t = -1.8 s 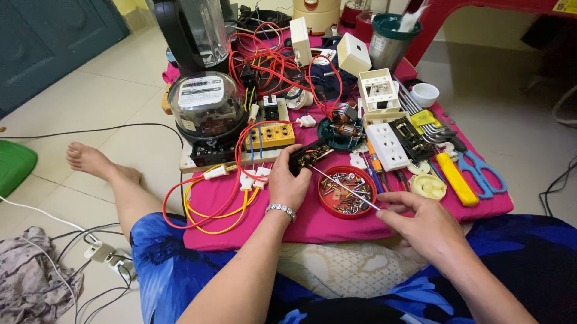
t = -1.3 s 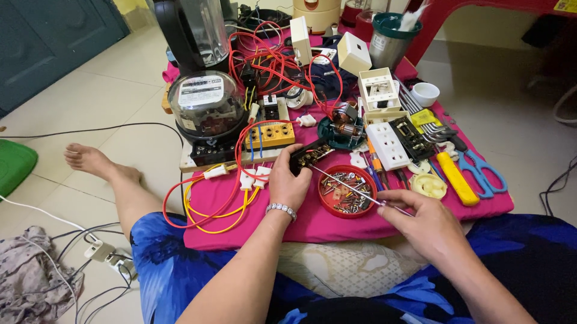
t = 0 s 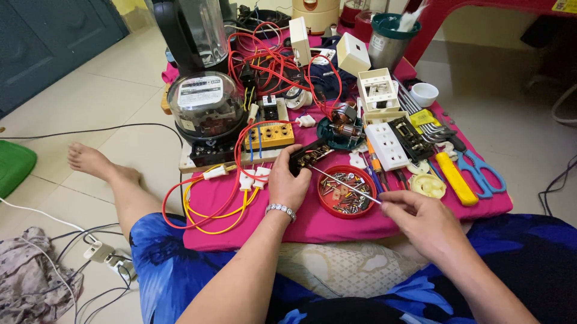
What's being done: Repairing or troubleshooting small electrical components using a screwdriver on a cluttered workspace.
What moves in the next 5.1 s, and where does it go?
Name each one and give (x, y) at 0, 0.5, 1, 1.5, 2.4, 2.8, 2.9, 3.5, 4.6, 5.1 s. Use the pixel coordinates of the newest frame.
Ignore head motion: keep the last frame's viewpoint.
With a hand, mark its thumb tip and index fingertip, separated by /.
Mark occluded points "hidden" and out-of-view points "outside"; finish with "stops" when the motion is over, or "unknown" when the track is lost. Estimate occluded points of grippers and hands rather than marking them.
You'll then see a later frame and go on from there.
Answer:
screwdriver with clear red handle: (363, 194) (364, 193) (363, 191) (370, 191) (360, 192) (361, 193) (361, 192) (352, 196) (365, 171) (338, 160)
left hand: (304, 172)/(302, 146) (303, 173)/(301, 146) (303, 172)/(301, 146) (300, 167)/(293, 141) (299, 163)/(284, 139) (302, 168)/(285, 138) (299, 166)/(281, 139) (298, 163)/(284, 141) (302, 169)/(285, 139) (308, 172)/(294, 143)
right hand: (387, 209)/(383, 197) (387, 209)/(383, 197) (386, 207)/(383, 193) (393, 209)/(390, 196) (383, 211)/(379, 200) (382, 210)/(378, 200) (381, 210)/(377, 200) (369, 214)/(370, 206) (379, 200)/(377, 187) (343, 175)/(340, 168)

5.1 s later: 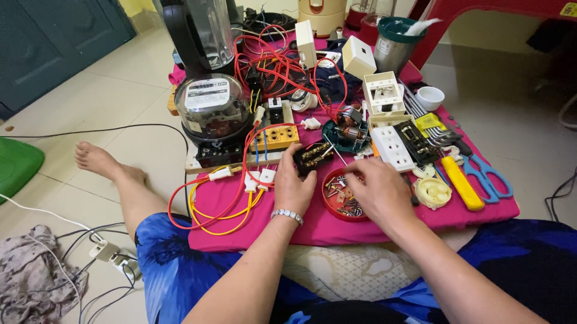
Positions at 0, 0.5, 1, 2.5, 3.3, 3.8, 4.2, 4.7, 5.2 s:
screwdriver with clear red handle: (345, 163) hidden hidden (381, 189) stops
right hand: (349, 178)/(346, 171) (319, 171)/(315, 164) (321, 169)/(319, 166) (318, 169)/(321, 164) (319, 173)/(316, 165) (317, 169)/(317, 167) (314, 168)/(316, 167) (320, 175)/(320, 168) (319, 174)/(321, 172)

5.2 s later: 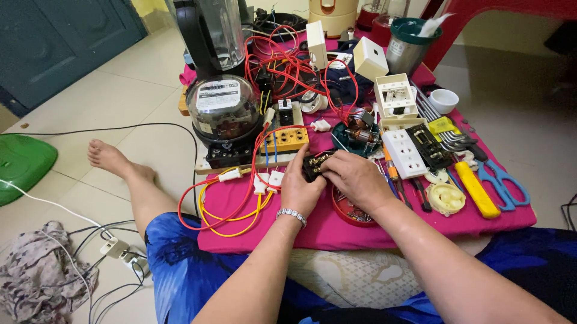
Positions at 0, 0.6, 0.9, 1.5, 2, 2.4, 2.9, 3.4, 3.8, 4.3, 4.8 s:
screwdriver with clear red handle: (389, 193) (389, 193) (389, 193) (389, 193) (389, 193) (389, 193) (376, 179) (390, 177) (385, 205) stops
left hand: (322, 179)/(309, 142) (321, 178)/(308, 142) (322, 178)/(308, 142) (322, 180)/(311, 144) (321, 181)/(313, 148) (320, 180)/(311, 147) (316, 179)/(314, 148) (315, 178)/(313, 146) (313, 180)/(315, 153) stops
right hand: (326, 176)/(328, 174) (336, 170)/(336, 166) (322, 169)/(332, 172) (332, 166)/(334, 168) (327, 165)/(336, 168) (332, 178)/(335, 187) (383, 188)/(388, 179) (410, 195)/(408, 191) (408, 230)/(406, 216) stops

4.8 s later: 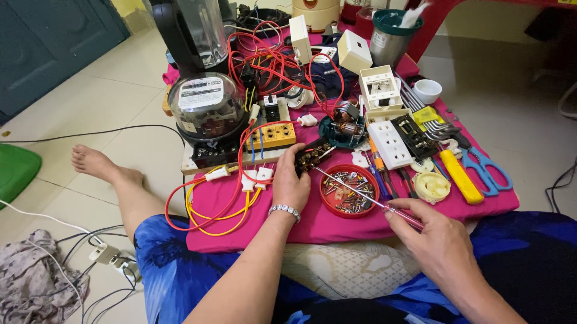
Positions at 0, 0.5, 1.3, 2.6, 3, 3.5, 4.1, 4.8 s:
right hand: (392, 218)/(391, 210) (392, 217)/(393, 209) (388, 214)/(391, 217) (387, 224)/(400, 209) (386, 214)/(397, 213) (390, 218)/(401, 213) (399, 203)/(399, 227) (393, 213)/(403, 211)

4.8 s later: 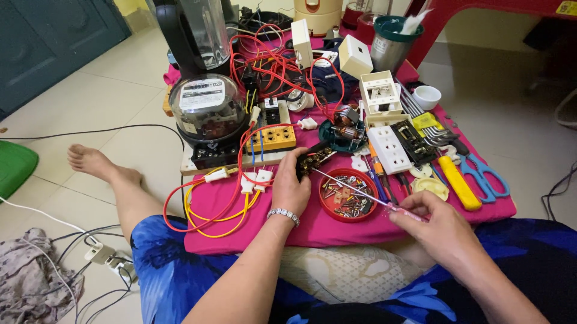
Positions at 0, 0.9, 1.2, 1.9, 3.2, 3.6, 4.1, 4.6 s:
right hand: (393, 217)/(403, 216) (391, 209)/(395, 222) (391, 221)/(400, 211) (399, 205)/(393, 226) (396, 205)/(397, 218) (392, 210)/(393, 211) (391, 211)/(398, 212) (386, 219)/(387, 209)

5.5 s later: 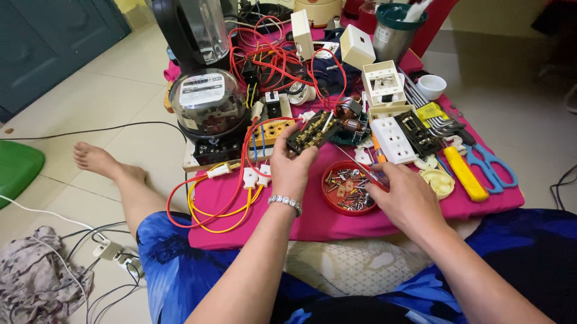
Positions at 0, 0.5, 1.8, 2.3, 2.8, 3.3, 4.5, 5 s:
black socket base with brass terminals: (313, 133) (333, 127) (368, 142) (393, 140) (365, 146) (353, 144) (400, 123) (382, 107)
screwdriver with clear red handle: (365, 170) (358, 162) hidden (354, 160) stops
left hand: (316, 150)/(296, 124) (332, 144)/(312, 114) (322, 150)/(301, 125) (309, 180)/(302, 146) (329, 155)/(332, 143) (346, 157)/(341, 144) (313, 165)/(309, 153) (308, 173)/(308, 161)
right hand: (370, 187)/(371, 171) (363, 142)/(356, 151) (386, 131)/(373, 144) (390, 149)/(401, 151) (370, 159)/(371, 143) (360, 161)/(357, 138) (413, 132)/(416, 140) (398, 116)/(409, 115)

